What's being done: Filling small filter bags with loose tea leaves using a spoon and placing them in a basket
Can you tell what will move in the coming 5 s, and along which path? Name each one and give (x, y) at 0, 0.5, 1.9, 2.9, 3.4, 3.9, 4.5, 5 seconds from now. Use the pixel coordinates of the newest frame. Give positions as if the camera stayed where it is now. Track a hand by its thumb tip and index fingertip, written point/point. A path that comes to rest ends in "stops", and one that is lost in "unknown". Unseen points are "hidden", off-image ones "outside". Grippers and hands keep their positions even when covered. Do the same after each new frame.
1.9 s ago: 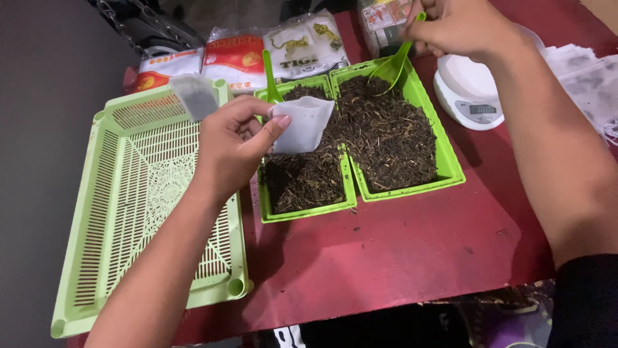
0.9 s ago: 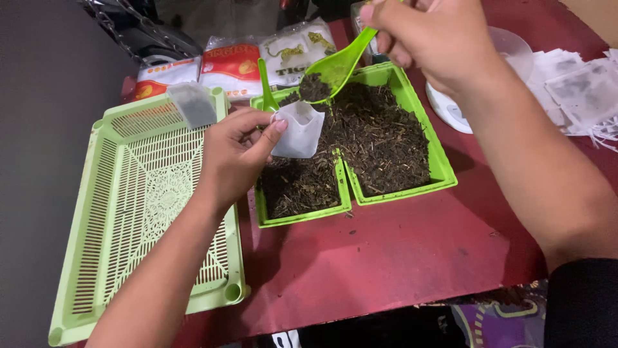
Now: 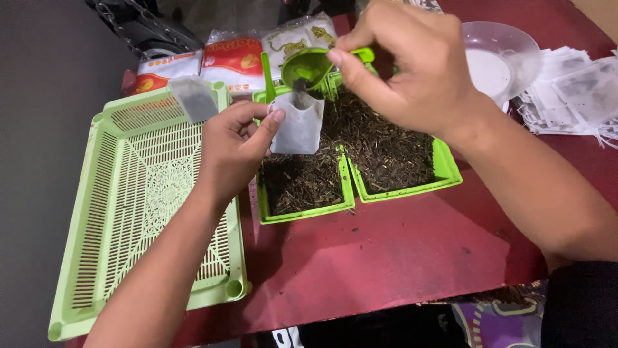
green plastic spoon: (319, 64) (380, 36) (357, 45) (380, 80) (382, 76) (384, 77) (384, 66) (384, 66)
right hand: (335, 49)/(352, 55) outside/(413, 13) (373, 20)/(384, 23) (381, 77)/(412, 51) (397, 68)/(404, 52) (411, 64)/(402, 57) (331, 109)/(324, 92) (332, 107)/(323, 87)

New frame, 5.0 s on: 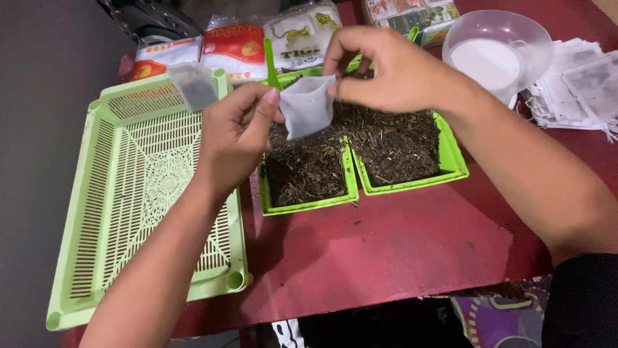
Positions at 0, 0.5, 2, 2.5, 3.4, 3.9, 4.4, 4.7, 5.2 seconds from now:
white drawstring filter bag: (307, 108) (311, 117) (328, 105) (332, 113) (298, 87) (292, 87) (289, 87) stops
left hand: (275, 99)/(284, 113) (283, 105)/(288, 108) (248, 82)/(248, 90) (244, 84)/(241, 95) (311, 126)/(313, 113) (300, 122)/(307, 105) (284, 106)/(296, 100) (284, 107)/(295, 98) (291, 115)/(294, 98)
right hand: (338, 96)/(330, 75) (306, 118)/(298, 102) (312, 94)/(318, 87) (321, 109)/(316, 98) (324, 110)/(317, 84) (320, 116)/(321, 107) (308, 106)/(302, 97) (305, 95)/(303, 98) (302, 98)/(299, 97)

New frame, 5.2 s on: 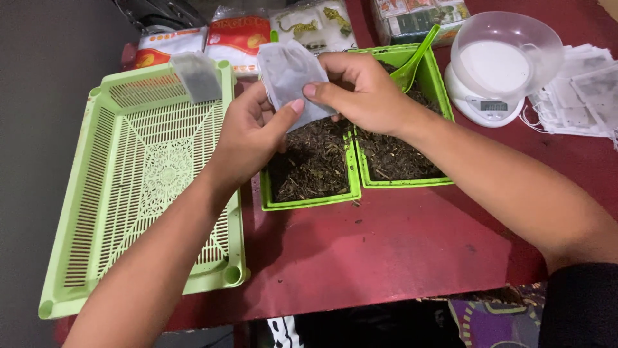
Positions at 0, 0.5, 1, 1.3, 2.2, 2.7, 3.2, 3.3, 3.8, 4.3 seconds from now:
white drawstring filter bag: (294, 83) (294, 82) (294, 75) (299, 81) (289, 92) (287, 86) (335, 96) (352, 111) (490, 48) (541, 8)
left hand: (297, 109)/(301, 92) (299, 113)/(301, 86) (302, 117)/(301, 79) (309, 119)/(303, 91) (303, 118)/(296, 106) (302, 115)/(294, 99) (337, 137)/(319, 133) (355, 153)/(335, 146) (471, 92)/(446, 80) (496, 29)/(494, 19)
right hand: (310, 92)/(306, 91) (314, 95)/(304, 88) (320, 103)/(313, 93) (332, 102)/(324, 91) (413, 99)/(414, 96) (414, 97)/(415, 95) (413, 130)/(413, 123) (414, 141)/(411, 129) (505, 62)/(515, 50) (562, 18)/(569, 3)

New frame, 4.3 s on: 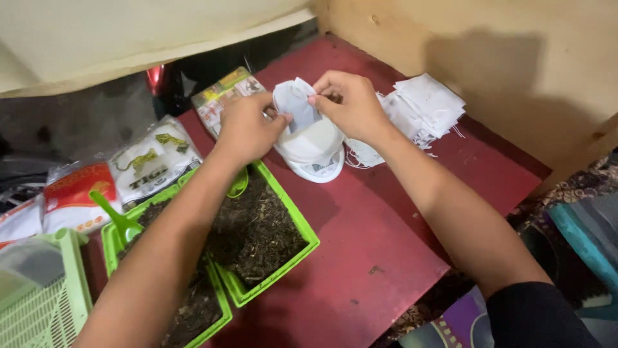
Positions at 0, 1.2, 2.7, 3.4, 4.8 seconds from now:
white drawstring filter bag: (297, 104) (294, 115) (299, 117) stops
left hand: (282, 123)/(278, 116) (278, 123)/(272, 128) (278, 154)/(276, 151) (277, 148)/(276, 147) (281, 143)/(278, 146)
right hand: (314, 106)/(310, 98) (311, 110)/(309, 99) (312, 115)/(314, 117) (378, 48)/(376, 49) (323, 114)/(325, 115)

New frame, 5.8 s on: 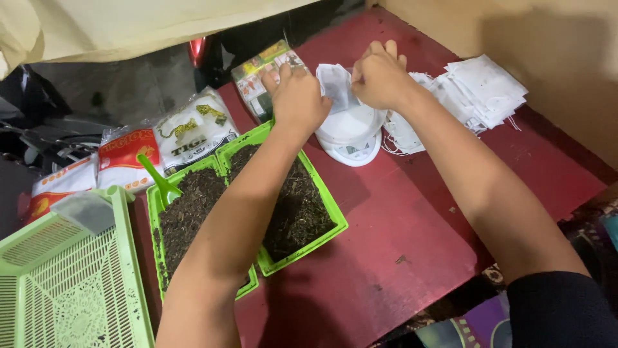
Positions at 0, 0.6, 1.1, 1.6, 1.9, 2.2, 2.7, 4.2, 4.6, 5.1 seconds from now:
white drawstring filter bag: (336, 88) (317, 71) (247, 128) (158, 221) (159, 230) (162, 232) (153, 223) (144, 198) (148, 198) (163, 205)
left hand: (323, 98)/(310, 98) (302, 86)/(297, 91) (248, 164)/(239, 161) (140, 217)/(138, 220) (141, 229)/(141, 229) (143, 230)/(144, 233) (121, 224)/(134, 238) (155, 225)/(162, 215) (161, 223)/(167, 213) (171, 230)/(168, 223)
right hand: (360, 86)/(358, 88) (342, 75)/(341, 75) (277, 114)/(278, 115) (176, 199)/(176, 188) (168, 194)/(168, 198) (169, 205)/(169, 209) (173, 195)/(175, 203) (176, 208)/(180, 214) (182, 208)/(182, 212) (174, 214)/(167, 206)

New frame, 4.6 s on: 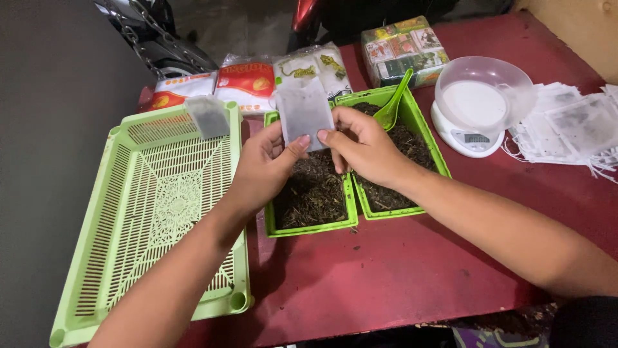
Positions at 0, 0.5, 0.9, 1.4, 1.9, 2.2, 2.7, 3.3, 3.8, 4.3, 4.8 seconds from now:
white drawstring filter bag: (305, 113) (317, 123) (314, 129) (314, 132) (317, 135) (315, 138) (321, 154) (332, 167) (337, 153) (342, 145) (331, 149)
left hand: (312, 138)/(311, 132) (318, 146)/(311, 141) (315, 141)/(308, 137) (317, 143)/(309, 135) (301, 131)/(295, 111) (282, 123)/(287, 122) (296, 133)/(304, 130) (306, 141)/(317, 137) (294, 131)/(304, 129) (282, 123)/(293, 126) (289, 128)/(291, 121)
right hand: (326, 133)/(324, 136) (323, 134)/(316, 126) (323, 138)/(314, 129) (323, 141)/(321, 138) (323, 130)/(311, 127) (319, 135)/(309, 133) (310, 153)/(314, 129) (309, 161)/(318, 155) (317, 147)/(320, 142) (321, 138)/(324, 133) (325, 134)/(316, 130)

